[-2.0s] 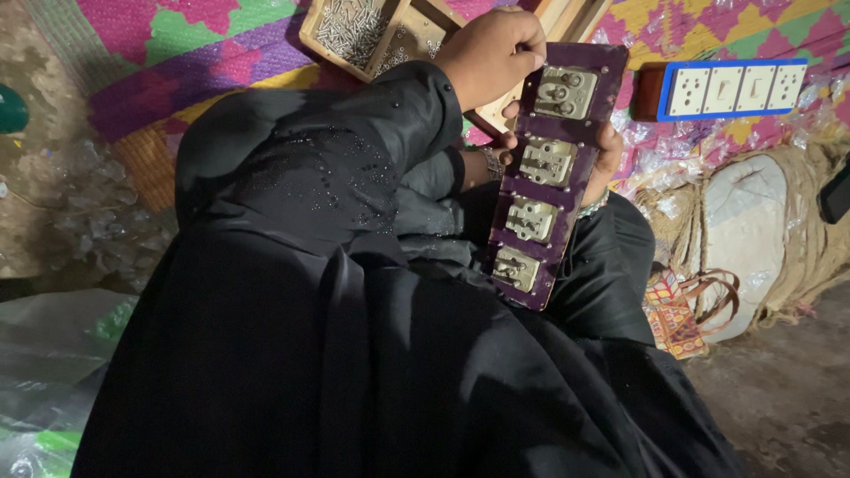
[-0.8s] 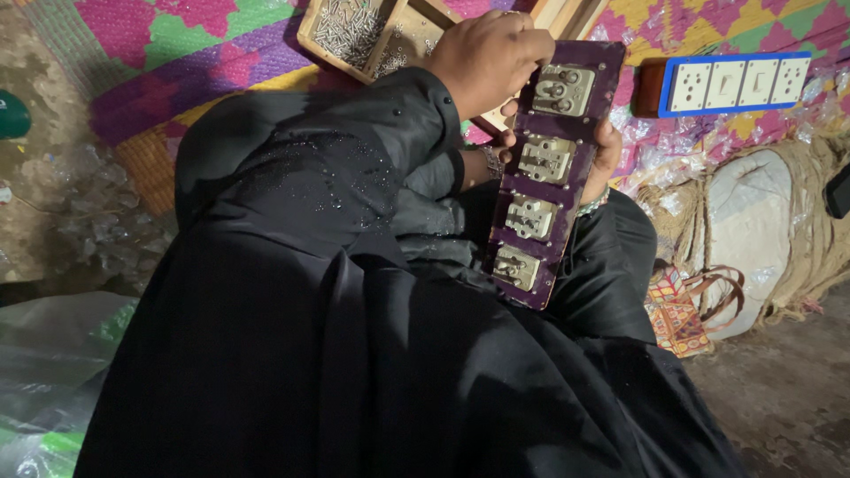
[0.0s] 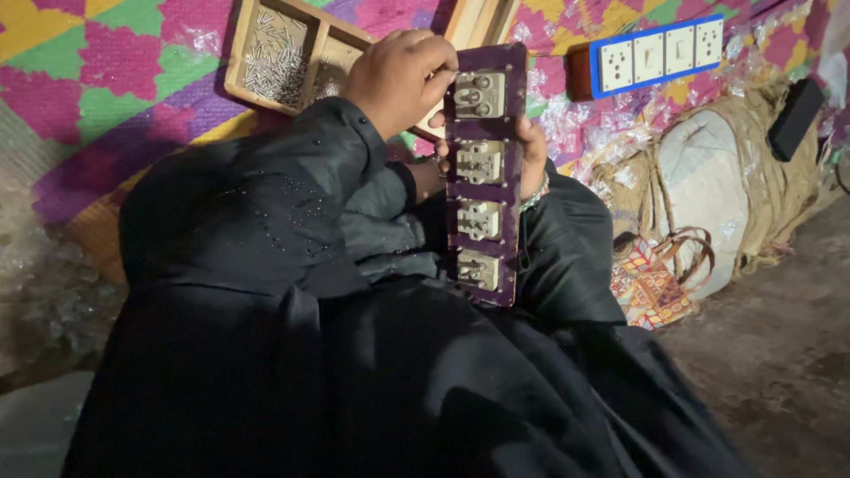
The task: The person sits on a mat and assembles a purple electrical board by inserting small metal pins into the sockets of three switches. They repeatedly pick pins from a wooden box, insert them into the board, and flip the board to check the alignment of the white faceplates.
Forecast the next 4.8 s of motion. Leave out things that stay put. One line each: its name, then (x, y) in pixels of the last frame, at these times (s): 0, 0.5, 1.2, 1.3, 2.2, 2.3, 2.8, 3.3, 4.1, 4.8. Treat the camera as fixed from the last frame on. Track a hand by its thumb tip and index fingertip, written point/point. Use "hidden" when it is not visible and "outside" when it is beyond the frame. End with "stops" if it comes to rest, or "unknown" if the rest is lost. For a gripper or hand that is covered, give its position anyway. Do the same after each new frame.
left hand: (450, 73)/(448, 62) (449, 76)/(451, 69) (452, 76)/(447, 66) (448, 76)/(447, 70) (444, 74)/(451, 71) (445, 75)/(450, 70) (438, 79)/(450, 77) (432, 78)/(443, 74) stops
right hand: (526, 114)/(460, 96) (527, 115)/(459, 92) (526, 114)/(456, 96) (525, 115)/(457, 95) (526, 116)/(459, 95) (527, 116)/(458, 95) (521, 113)/(456, 99) (514, 116)/(451, 101) stops

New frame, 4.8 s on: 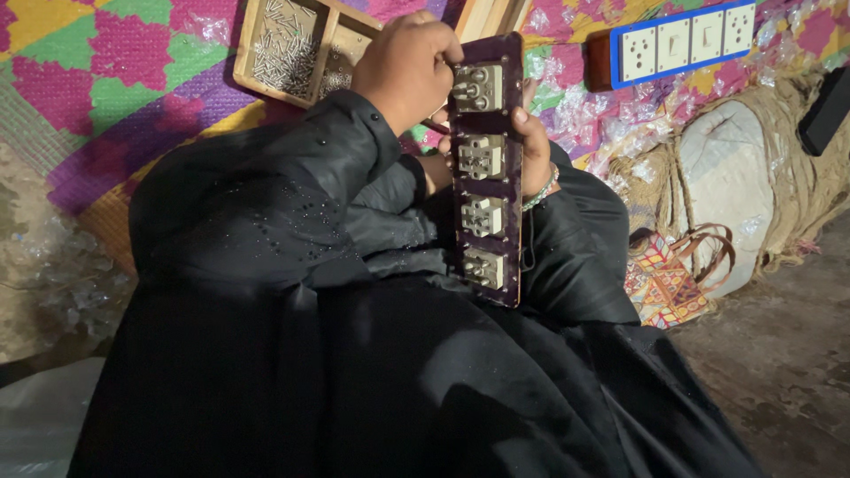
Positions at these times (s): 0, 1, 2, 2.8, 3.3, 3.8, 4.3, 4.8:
left hand: (441, 65)/(452, 62) (437, 75)/(451, 75) (438, 76)/(448, 69) (440, 75)/(445, 67) (436, 76)/(445, 69) (440, 76)/(446, 69) (441, 74)/(444, 70) (438, 63)/(427, 73)
right hand: (521, 107)/(460, 95) (515, 109)/(462, 92) (513, 109)/(490, 70) (508, 107)/(495, 68) (505, 106)/(513, 66) (510, 104)/(474, 73) (509, 103)/(468, 77) (505, 108)/(467, 74)

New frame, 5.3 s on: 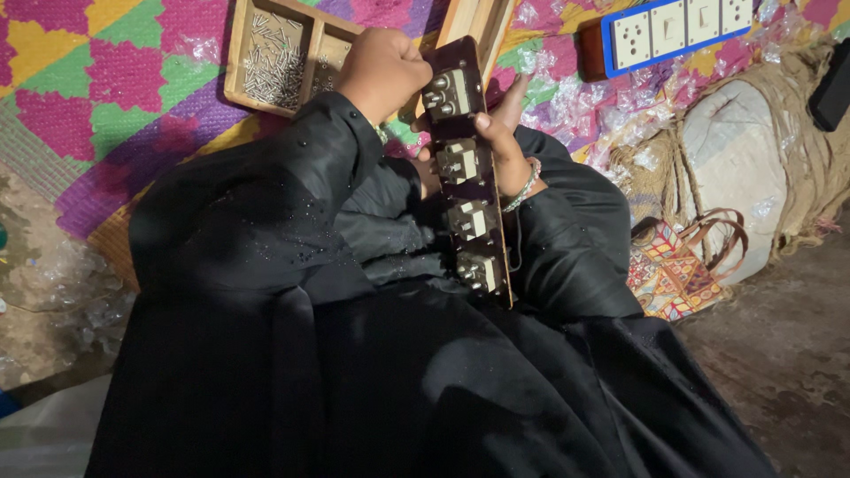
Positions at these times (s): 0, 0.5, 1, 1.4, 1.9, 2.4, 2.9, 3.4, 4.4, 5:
purple switchboard panel with white switches and sockets: (467, 175) (486, 165) (572, 114) (555, 93) (541, 88) (533, 30) (493, 13) (484, 14) (475, 21) (480, 21)
left hand: (424, 69)/(418, 74) (430, 69)/(428, 61) (491, 176)/(487, 109) (507, 161)/(551, 127) (494, 122)/(546, 100) (468, 117)/(493, 33) (474, 89)/outside (472, 89)/(462, 6) (467, 96)/(460, 19) (475, 100)/(461, 22)
right hand: (483, 116)/(435, 107) (514, 102)/(459, 86) (646, 55)/(609, 61) (606, 47)/(612, 60) (596, 52)/(594, 76) (607, 63)/(593, 69) (615, 77)/(602, 58) (610, 75)/(591, 53) (605, 68)/(572, 46) (606, 62)/(575, 41)

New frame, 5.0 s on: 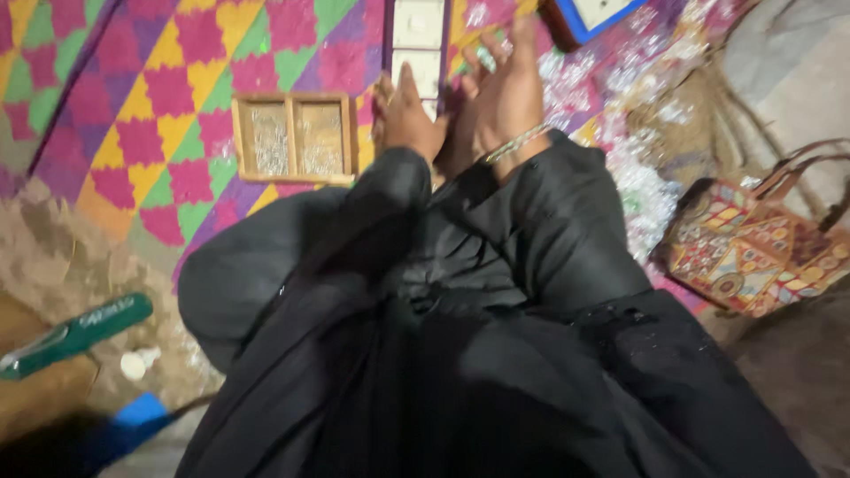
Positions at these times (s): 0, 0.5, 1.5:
right hand: (528, 29)/(513, 17) (508, 25)/(514, 12) (497, 26)/(502, 10)

